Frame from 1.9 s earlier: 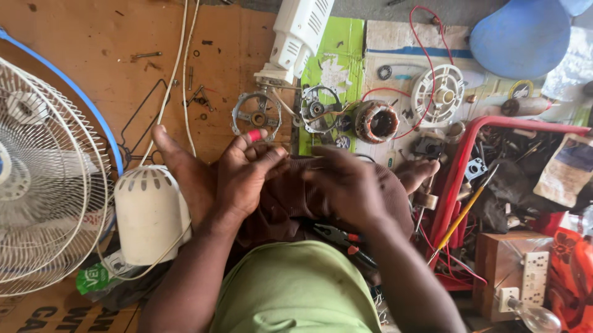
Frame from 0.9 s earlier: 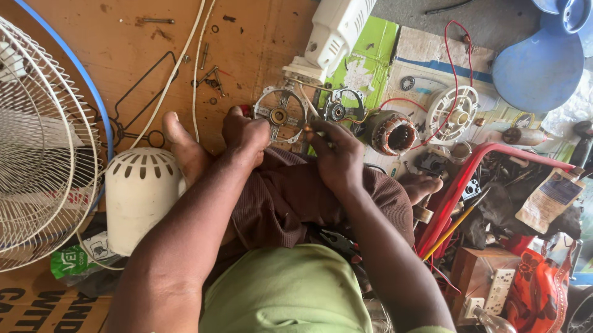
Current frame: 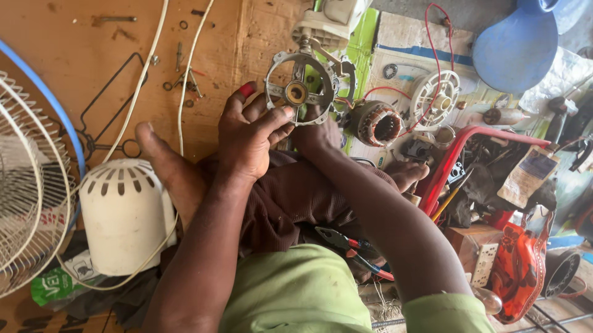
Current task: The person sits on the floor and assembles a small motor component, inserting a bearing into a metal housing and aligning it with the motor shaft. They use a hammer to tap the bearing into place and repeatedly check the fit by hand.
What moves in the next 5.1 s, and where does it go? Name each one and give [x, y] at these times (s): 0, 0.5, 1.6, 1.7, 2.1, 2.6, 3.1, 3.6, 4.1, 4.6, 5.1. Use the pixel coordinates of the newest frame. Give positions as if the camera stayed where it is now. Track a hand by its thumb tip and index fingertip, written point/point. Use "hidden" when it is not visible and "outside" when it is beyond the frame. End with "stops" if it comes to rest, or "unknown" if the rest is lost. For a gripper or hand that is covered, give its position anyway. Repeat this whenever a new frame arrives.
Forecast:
round metal motor housing: [299, 89] [290, 86] [284, 106] [284, 106] [286, 110] [285, 110] [282, 108] [281, 112] [290, 116] [300, 120] [300, 122]
white felt washer ring: hidden hidden [285, 111] [284, 112] [287, 110] [286, 112] [285, 115] [287, 115] [289, 114] [297, 119] [297, 121]
left hand: [288, 104]/[259, 76] [275, 104]/[253, 79] [281, 123]/[257, 97] [282, 122]/[257, 96] [280, 127]/[253, 98] [282, 126]/[258, 95] [293, 129]/[262, 95] [295, 127]/[264, 92] [289, 123]/[268, 91] [295, 111]/[275, 95] [292, 115]/[277, 100]
right hand: [275, 109]/[290, 94] [289, 114]/[294, 112] [288, 103]/[284, 92] [287, 102]/[282, 90] [308, 107]/[303, 90] [302, 119]/[293, 102] [292, 113]/[285, 105] [279, 111]/[269, 113] [316, 86]/[327, 73] [290, 109]/[291, 91] [286, 109]/[291, 93]

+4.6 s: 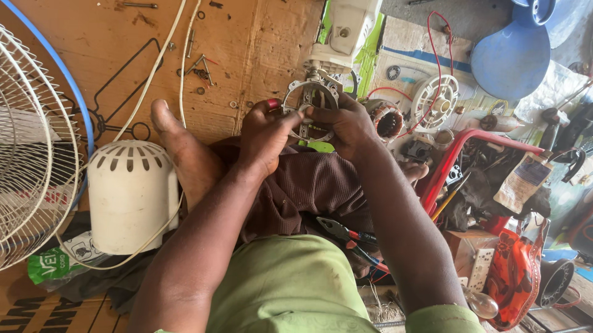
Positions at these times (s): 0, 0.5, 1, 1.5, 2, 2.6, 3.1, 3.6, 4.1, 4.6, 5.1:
round metal motor housing: [310, 110] [310, 112] [307, 109] [305, 107] [285, 104] [283, 102] [287, 102] [282, 102] [283, 102] [291, 105] [296, 101]
small brass bushing: [301, 109] [302, 110] [304, 111] hidden hidden [372, 114] hidden hidden hidden hidden hidden
white felt washer ring: [306, 112] [306, 114] [303, 111] [301, 112] [348, 106] [372, 113] [386, 106] [383, 109] [377, 107] [324, 112] [292, 108]
left hand: [305, 104]/[285, 90] [302, 108]/[288, 94] [301, 101]/[286, 90] [305, 86]/[293, 90] [274, 106]/[261, 89] [277, 108]/[262, 83] [287, 108]/[269, 76] [282, 111]/[260, 74] [284, 110]/[263, 72] [291, 108]/[268, 79] [295, 110]/[270, 74]
right hand: [301, 101]/[303, 85] [297, 101]/[302, 87] [322, 95]/[324, 77] [295, 104]/[297, 85] [353, 94]/[348, 76] [385, 106]/[379, 87] [392, 94]/[396, 80] [393, 93]/[391, 82] [386, 93]/[384, 82] [320, 105]/[324, 92] [292, 104]/[286, 89]

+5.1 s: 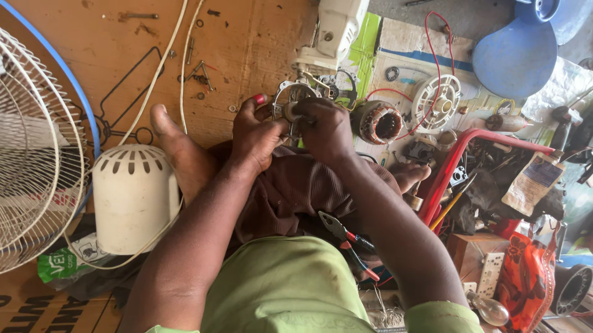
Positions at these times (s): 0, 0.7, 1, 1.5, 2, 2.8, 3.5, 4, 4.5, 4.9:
round metal motor housing: [295, 105] [298, 107] [302, 109] [302, 105] [318, 108] [330, 111] [315, 103] [302, 103] stops
small brass bushing: hidden hidden hidden hidden hidden hidden hidden [327, 107] [298, 106] hidden
white felt washer ring: [290, 111] [294, 113] hidden hidden hidden hidden hidden [327, 107] [298, 106] [298, 108]
left hand: [293, 113]/[270, 79] [299, 122]/[271, 83] [312, 132]/[280, 84] [314, 129]/[292, 91] [327, 135]/[289, 89] [344, 140]/[305, 92] [327, 133]/[285, 82] [306, 123]/[285, 87] [298, 123]/[290, 93] [299, 125]/[287, 90]
right hand: [290, 108]/[284, 93] [290, 104]/[284, 93] [297, 112]/[297, 99] [296, 109]/[293, 96] [303, 107]/[303, 96] [319, 107]/[316, 95] [306, 103]/[301, 95] [337, 92]/[329, 77] [302, 97]/[297, 91] [295, 92]/[296, 81]

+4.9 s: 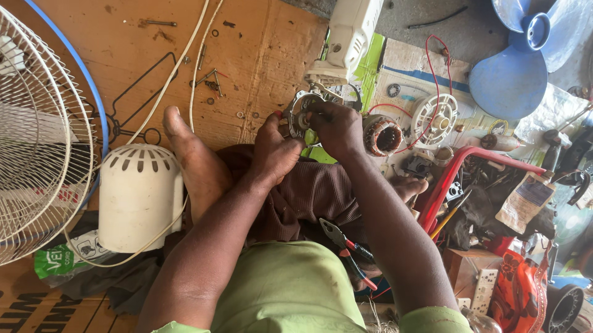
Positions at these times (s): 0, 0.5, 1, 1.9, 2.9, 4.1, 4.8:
left hand: [304, 137]/[293, 103] [309, 139]/[302, 107] [304, 136]/[292, 110] [307, 140]/[297, 111] [322, 138]/[286, 82] [336, 140]/[297, 79] [324, 137]/[289, 83]
right hand: [302, 105]/[303, 95] [297, 115]/[292, 109] [293, 114]/[327, 87] [316, 107]/[321, 89] [298, 115]/[294, 99] [311, 100]/[299, 87] [298, 105]/[297, 100]

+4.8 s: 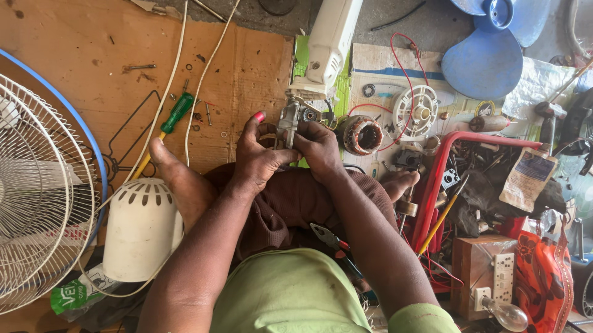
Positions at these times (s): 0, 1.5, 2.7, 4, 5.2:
round metal motor housing: [287, 126] [289, 126] [276, 127] [281, 119] [242, 111]
left hand: [306, 146]/[267, 100] [309, 148]/[273, 101] [275, 130]/[269, 110] [263, 127]/[260, 112] [225, 99]/[230, 95]
right hand: [275, 120]/[275, 115] [283, 106]/[277, 106] [292, 111]/[290, 101] [256, 131]/[271, 118] [309, 117]/[299, 104]

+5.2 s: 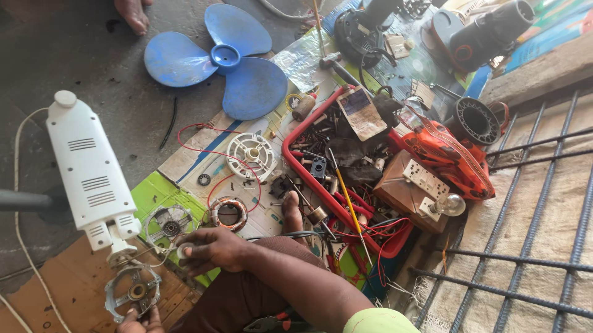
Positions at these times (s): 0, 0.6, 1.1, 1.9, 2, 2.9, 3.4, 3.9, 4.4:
round metal motor housing: [133, 291] [132, 289] [132, 289] [132, 289] [132, 289] [135, 292] [135, 294] [132, 304] [136, 303]
white felt washer ring: [185, 251] [167, 291] [170, 294] [167, 285] [167, 286] [170, 263] [176, 258] [181, 246] [177, 250]
left hand: [120, 292]/[126, 280] [167, 295]/[142, 289] [168, 287]/[148, 283] [163, 283]/[147, 278] [163, 284]/[150, 277] [128, 291]/[125, 295] [141, 291]/[123, 292] [146, 295]/[129, 290] [114, 287]/[141, 277]
right hand: [174, 246]/[165, 242] [164, 299]/[156, 290] [167, 293]/[161, 288] [143, 297]/[146, 294] [147, 295]/[148, 294] [157, 252]/[161, 249] [166, 253]/[161, 245] [163, 241]/[159, 229] [162, 260]/[154, 239]

